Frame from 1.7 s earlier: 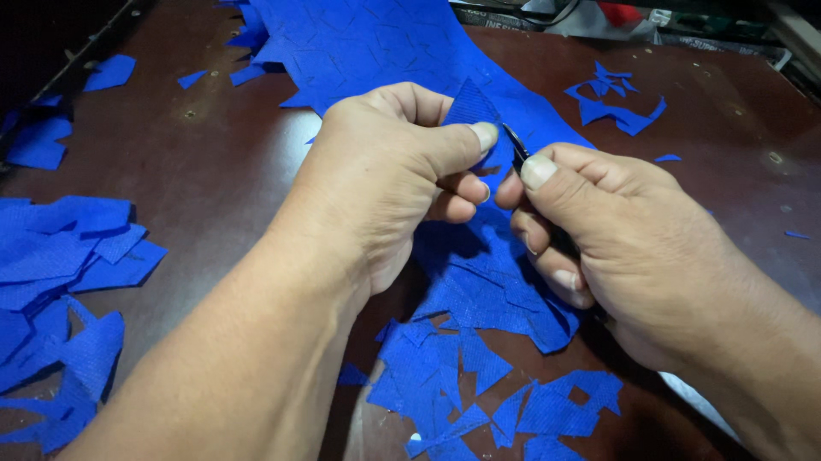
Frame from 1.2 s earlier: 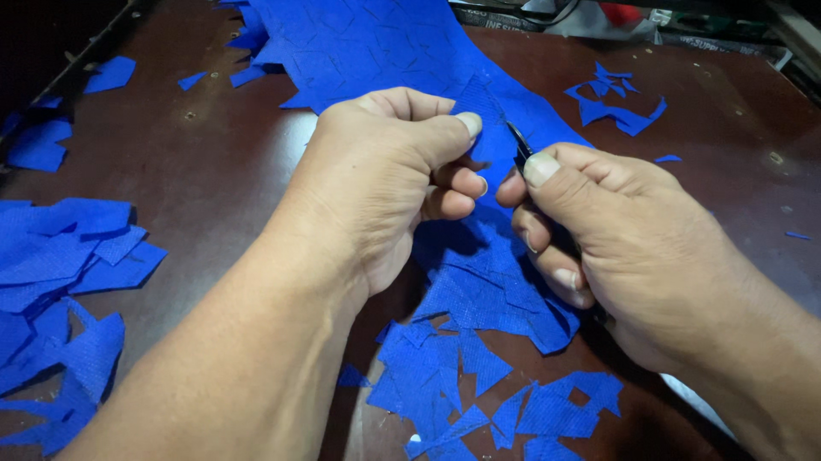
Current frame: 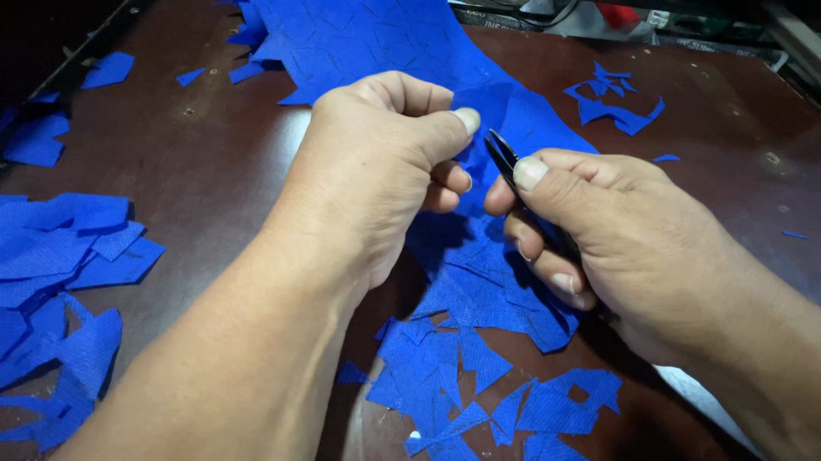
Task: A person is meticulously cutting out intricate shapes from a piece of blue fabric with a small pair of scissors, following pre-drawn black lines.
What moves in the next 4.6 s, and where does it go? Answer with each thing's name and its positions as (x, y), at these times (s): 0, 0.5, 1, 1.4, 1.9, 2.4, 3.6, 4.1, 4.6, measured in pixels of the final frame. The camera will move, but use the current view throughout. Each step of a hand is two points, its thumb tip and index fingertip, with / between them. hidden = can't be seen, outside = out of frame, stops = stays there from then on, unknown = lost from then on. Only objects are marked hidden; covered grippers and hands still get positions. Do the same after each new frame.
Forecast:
small blue fabric piece: (480, 115) (475, 114) (468, 113) (462, 105) (460, 104) (484, 120) (483, 111) stops
left hand: (476, 112)/(454, 118) (470, 113)/(449, 107) (471, 121)/(449, 115) (457, 113)/(436, 106) (459, 110)/(436, 105) (476, 123)/(455, 114) (481, 130)/(455, 117) (480, 126)/(462, 120) (486, 126)/(463, 121)
right hand: (518, 160)/(491, 207) (515, 162)/(491, 213) (517, 158)/(491, 207) (520, 162)/(491, 208) (517, 161)/(491, 208) (511, 163)/(493, 209) (525, 151)/(524, 229) (526, 153)/(520, 219) (525, 150)/(518, 218)

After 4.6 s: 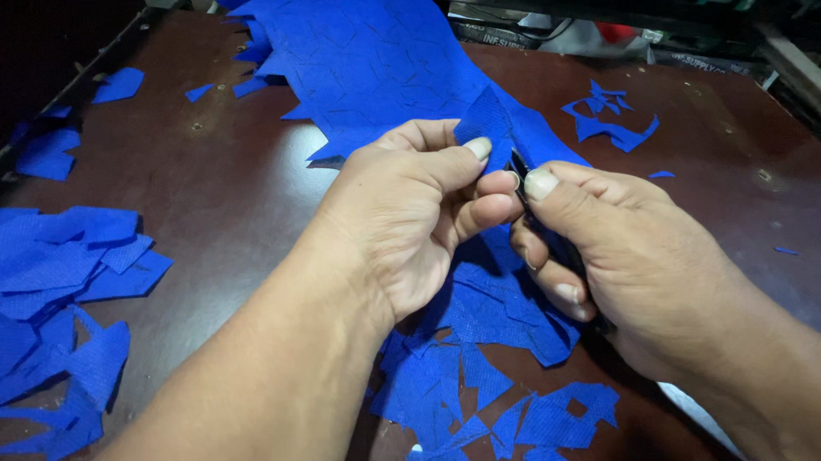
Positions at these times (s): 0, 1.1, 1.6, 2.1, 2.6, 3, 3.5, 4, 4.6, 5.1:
black thread snips: (552, 233) (562, 230) (560, 233) (565, 227) (627, 196) (577, 216) (539, 215) stops
small blue fabric piece: (485, 125) (488, 124) (484, 122) (453, 121) (462, 102) (480, 96) (481, 124) (483, 127) (445, 118) (472, 122)
left hand: (487, 146)/(465, 140) (487, 142)/(465, 133) (484, 141)/(458, 126) (444, 137)/(438, 123) (471, 100)/(439, 103) (493, 107)/(464, 102) (486, 137)/(460, 129) (488, 139)/(463, 132) (449, 121)/(419, 119) (478, 133)/(452, 129)
right hand: (525, 170)/(518, 235) (550, 166)/(514, 202) (545, 159)/(508, 235) (565, 152)/(507, 179) (622, 101)/(559, 122) (549, 134)/(521, 195) (506, 144)/(499, 196) (508, 149)/(502, 192) (506, 157)/(481, 192) (517, 154)/(500, 196)

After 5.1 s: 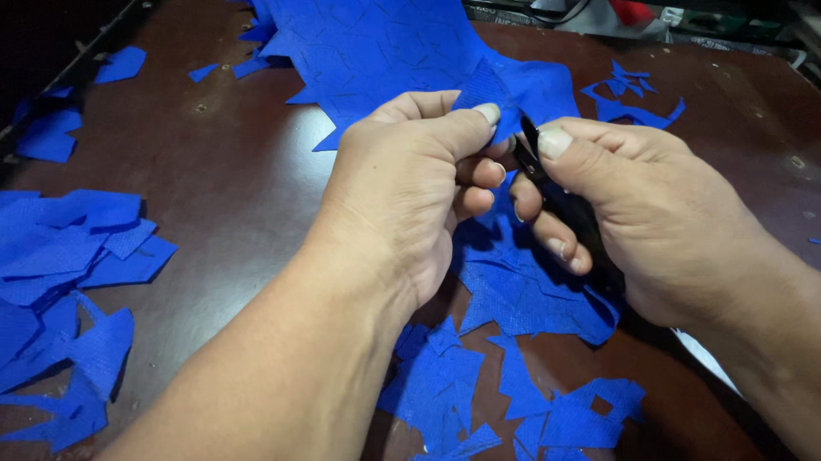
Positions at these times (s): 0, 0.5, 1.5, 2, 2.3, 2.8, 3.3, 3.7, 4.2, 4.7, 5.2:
small blue fabric piece: (490, 100) (500, 104) (496, 103) (517, 117) (523, 121) (532, 123) (528, 126) (504, 124) (516, 128) (521, 133) (498, 122)
left hand: (497, 113)/(468, 108) (506, 113)/(482, 112) (496, 104)/(470, 109) (506, 122)/(493, 118) (521, 115)/(494, 129) (536, 121)/(499, 138) (515, 130)/(486, 139) (500, 106)/(477, 100) (516, 110)/(492, 128) (519, 116)/(499, 138) (485, 101)/(477, 104)
right hand: (539, 136)/(519, 181) (534, 140)/(531, 179) (531, 139)/(533, 179) (536, 139)/(531, 182) (536, 134)/(531, 178) (543, 129)/(537, 167) (555, 121)/(543, 168) (543, 135)/(529, 173) (539, 133)/(532, 178) (537, 133)/(529, 161) (564, 115)/(535, 142)

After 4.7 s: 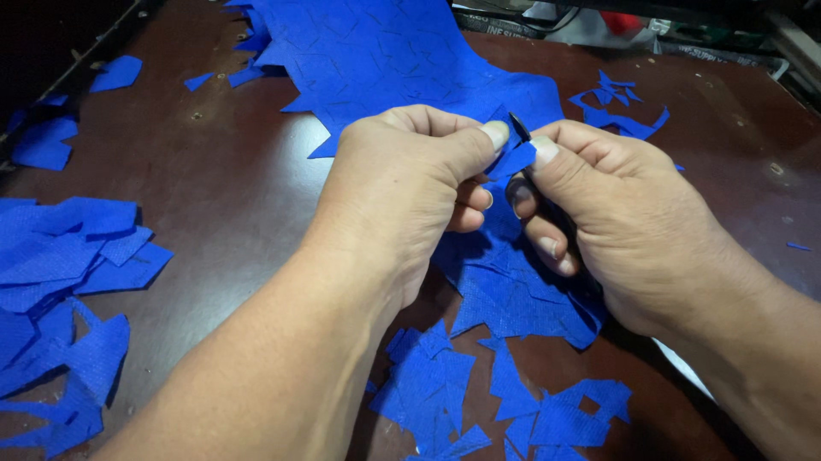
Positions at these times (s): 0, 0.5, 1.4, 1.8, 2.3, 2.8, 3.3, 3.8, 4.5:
black thread snips: (554, 214) (564, 199) (558, 206) (562, 202) (575, 202) (550, 211) (548, 213) (548, 213) (560, 205)
small blue fabric piece: (508, 141) (486, 130) (465, 118) (471, 141) (495, 135) (468, 115) (469, 115) (469, 118) (448, 104)
left hand: (507, 124)/(487, 146) (474, 110)/(466, 112) (466, 103)/(467, 110) (461, 131)/(481, 112) (501, 131)/(483, 150) (475, 100)/(463, 128) (478, 102)/(463, 136) (479, 112)/(461, 133) (456, 97)/(442, 122)
right hand: (524, 141)/(517, 168) (549, 124)/(523, 149) (541, 133)/(502, 157) (555, 128)/(505, 156) (555, 123)/(532, 142) (530, 136)/(493, 168) (526, 139)/(493, 172) (522, 140)/(493, 174) (537, 129)/(506, 163)

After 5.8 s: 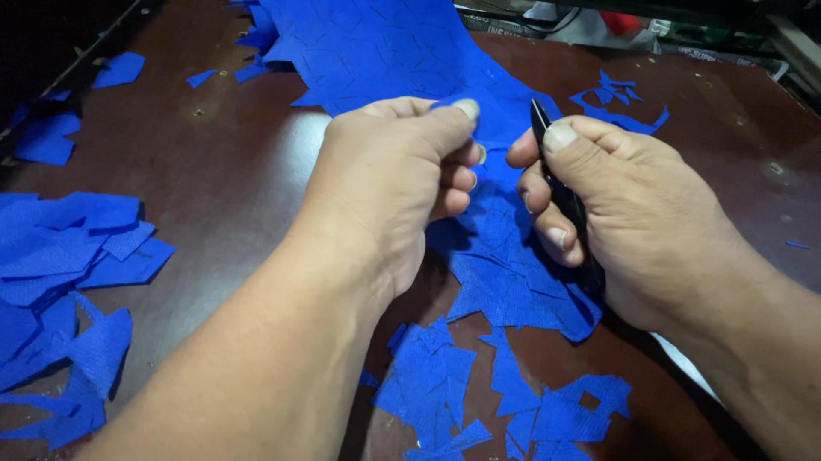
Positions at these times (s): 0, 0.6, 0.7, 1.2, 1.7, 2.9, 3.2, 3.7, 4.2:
black thread snips: (566, 199) (561, 196) (560, 197) (555, 201) (563, 195) (553, 206) (530, 202) (579, 187) (737, 211)
small blue fabric piece: (462, 113) (445, 102) (448, 103) (484, 111) (476, 103) (279, 146) (131, 164) hidden hidden
large blue fabric sheet with drawn lines: (436, 77) (436, 77) (436, 77) (436, 77) (436, 77) (436, 77) (436, 77) (436, 77) (472, 130)
left hand: (475, 102)/(463, 134) (400, 41)/(437, 95) (374, 34)/(450, 101) (502, 117)/(496, 140) (464, 71)/(484, 119) (282, 179)/(288, 170) (101, 184)/(125, 149) (415, 268)/(377, 231) (544, 347)/(485, 274)
right hand: (544, 127)/(519, 154) (551, 128)/(501, 152) (553, 127)/(502, 150) (535, 130)/(521, 184) (557, 123)/(526, 164) (545, 141)/(492, 140) (532, 175)/(491, 144) (575, 164)/(543, 107) (749, 180)/(743, 163)

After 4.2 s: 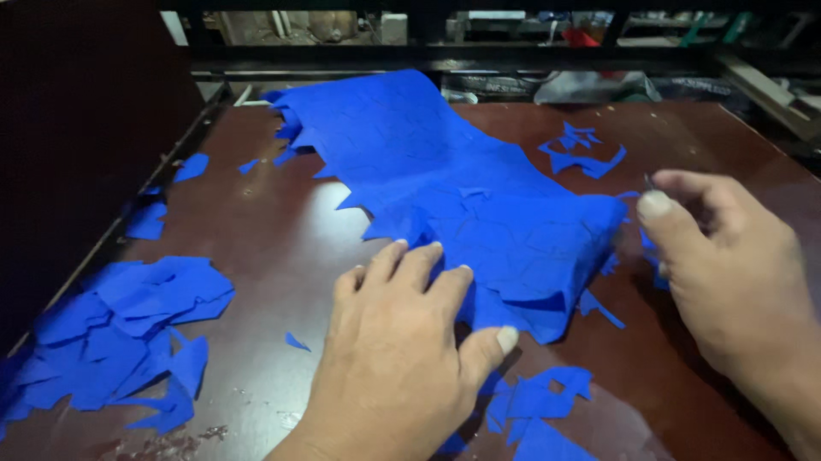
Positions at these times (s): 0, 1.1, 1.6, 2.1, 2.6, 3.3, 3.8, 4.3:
black thread snips: (657, 224) (643, 229) (683, 213) (678, 209) (675, 209) (747, 118) (569, 145) (585, 163)
large blue fabric sheet with drawn lines: (443, 186) (450, 183) (461, 183) (472, 184) (472, 188) (480, 181) (476, 197) (470, 200)
left hand: (512, 338)/(466, 288) (497, 333)/(462, 291) (511, 273)/(460, 261) (468, 223)/(421, 203) (441, 198)/(427, 182) (446, 135)/(438, 144) (400, 111)/(424, 139) (473, 176)/(439, 137)
right hand: (654, 201)/(659, 188) (595, 223)/(616, 192) (640, 191)/(642, 195) (638, 192)/(637, 180) (625, 200)/(624, 190) (706, 110)/(684, 92) (530, 161)/(524, 164) (545, 154)/(530, 133)

